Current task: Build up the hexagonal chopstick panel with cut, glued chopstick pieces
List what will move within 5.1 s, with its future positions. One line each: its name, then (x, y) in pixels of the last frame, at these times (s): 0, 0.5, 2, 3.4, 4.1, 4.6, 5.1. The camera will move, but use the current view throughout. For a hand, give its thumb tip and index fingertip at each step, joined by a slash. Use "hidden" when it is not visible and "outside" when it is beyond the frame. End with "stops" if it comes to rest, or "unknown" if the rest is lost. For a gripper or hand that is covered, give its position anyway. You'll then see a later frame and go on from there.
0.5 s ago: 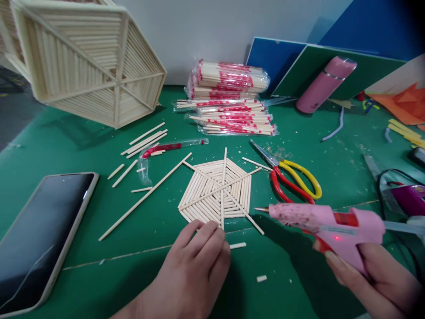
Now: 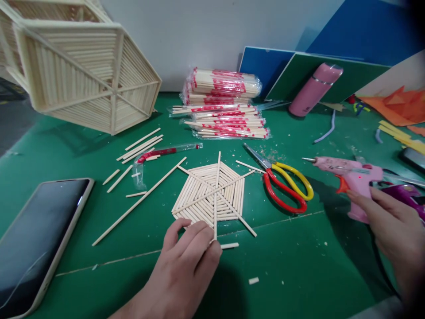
pink hot glue gun: (352, 175) (330, 176) stops
short cut chopstick piece: (229, 246) (230, 236) (224, 221) (228, 220) stops
left hand: (214, 250)/(223, 252) (218, 239)/(222, 249) (210, 234)/(220, 229) (214, 236)/(225, 227) stops
right hand: (347, 189)/(344, 189) (323, 199)/(324, 188) (238, 222)/(231, 225) (245, 220)/(241, 221) stops

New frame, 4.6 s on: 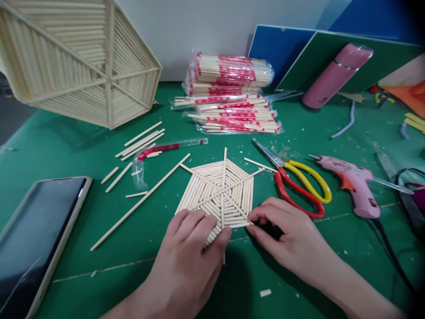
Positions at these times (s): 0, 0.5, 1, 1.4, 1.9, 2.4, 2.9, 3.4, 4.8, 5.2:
short cut chopstick piece: (236, 224) (236, 225) (238, 225) (238, 225) (244, 224) (245, 224) (237, 226) (237, 227) (239, 232) (239, 232)
left hand: (222, 246)/(233, 234) (222, 246)/(232, 232) (215, 237)/(226, 234) (234, 231)/(238, 219) (239, 226)/(240, 226) (239, 229)/(241, 229) (222, 229)/(232, 216) (218, 239)/(228, 228) (227, 227)/(234, 218) (198, 223)/(209, 211)
right hand: (255, 226)/(250, 226) (254, 226)/(250, 225) (279, 210)/(275, 219) (273, 215)/(267, 212) (262, 225)/(260, 234) (262, 227)/(258, 235) (255, 227)/(256, 231) (255, 226)/(253, 233) (304, 209)/(295, 227) (331, 198)/(315, 216)

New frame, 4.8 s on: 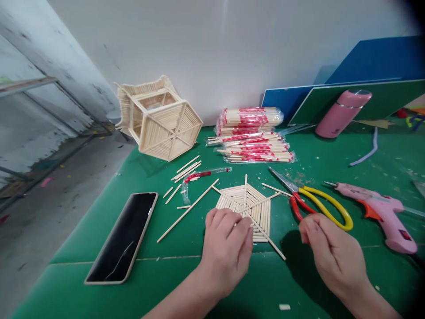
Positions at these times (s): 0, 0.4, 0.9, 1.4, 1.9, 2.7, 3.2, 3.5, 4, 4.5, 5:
left hand: (248, 231)/(254, 226) (228, 226)/(236, 217) (227, 222)/(235, 214) (231, 220)/(234, 220) (249, 246)/(254, 238) (248, 240)/(253, 236) (249, 240)/(254, 237) (246, 245)/(257, 237) (252, 247)/(259, 241) (255, 249)/(258, 239) (256, 253)/(257, 241)
right hand: (307, 223)/(304, 240) (329, 216)/(321, 231) (336, 217)/(335, 234) (304, 223)/(302, 218) (273, 241)/(269, 240) (267, 237)/(273, 249) (266, 237)/(273, 248) (271, 239)/(270, 235) (274, 241)/(273, 245) stops

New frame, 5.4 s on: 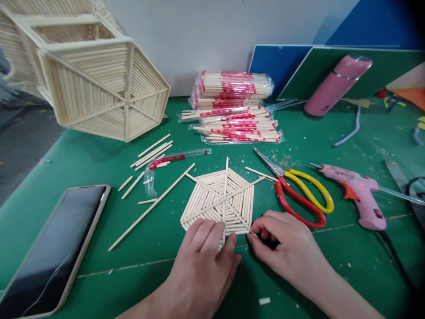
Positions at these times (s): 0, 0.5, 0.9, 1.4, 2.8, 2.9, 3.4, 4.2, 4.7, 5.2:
pink hot glue gun: (355, 186) (355, 186) (355, 186) (355, 186) (345, 201) (323, 194) (308, 223) (295, 234) (300, 230) (298, 230)
left hand: (236, 254)/(237, 238) (236, 254)/(238, 240) (236, 252)/(236, 240) (237, 254)/(238, 241) (236, 265)/(237, 244) (234, 266)/(236, 245) (224, 259)/(229, 249) (222, 256)/(228, 250) stops
right hand: (255, 234)/(255, 238) (255, 234)/(255, 239) (293, 211)/(289, 203) (301, 193)/(306, 185) (341, 215)/(334, 197) (326, 227)/(317, 202) (308, 263)/(298, 226) (303, 272)/(289, 236) (306, 266)/(293, 225) (304, 267)/(293, 225)

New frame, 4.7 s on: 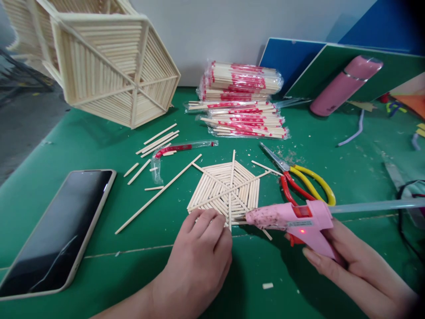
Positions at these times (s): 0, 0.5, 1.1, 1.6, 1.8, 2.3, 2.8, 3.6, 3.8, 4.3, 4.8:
pink hot glue gun: (302, 222) (301, 222) (298, 221) (303, 221) (297, 220) (300, 219) (387, 191) (352, 173) stops
left hand: (229, 241)/(231, 239) (230, 241)/(233, 237) (229, 241)/(234, 236) (230, 241)/(234, 236) (230, 241)/(233, 237) (230, 242)/(233, 237) (231, 238)/(235, 232) (232, 237)/(238, 225) stops
right hand: (307, 254)/(296, 217) (306, 254)/(296, 217) (307, 253)/(296, 210) (307, 255)/(295, 215) (306, 253)/(294, 214) (311, 251)/(297, 219) (376, 217)/(374, 210) (264, 226)/(257, 214) (256, 222)/(250, 213) stops

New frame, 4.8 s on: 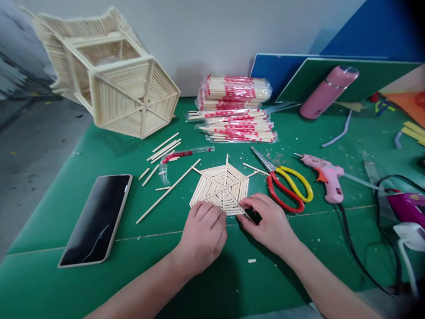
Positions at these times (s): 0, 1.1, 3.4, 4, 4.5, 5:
left hand: (225, 224)/(230, 216) (225, 225)/(230, 214) (232, 229)/(235, 212) (232, 232)/(232, 215) (229, 226)/(231, 213) (228, 227)/(234, 215)

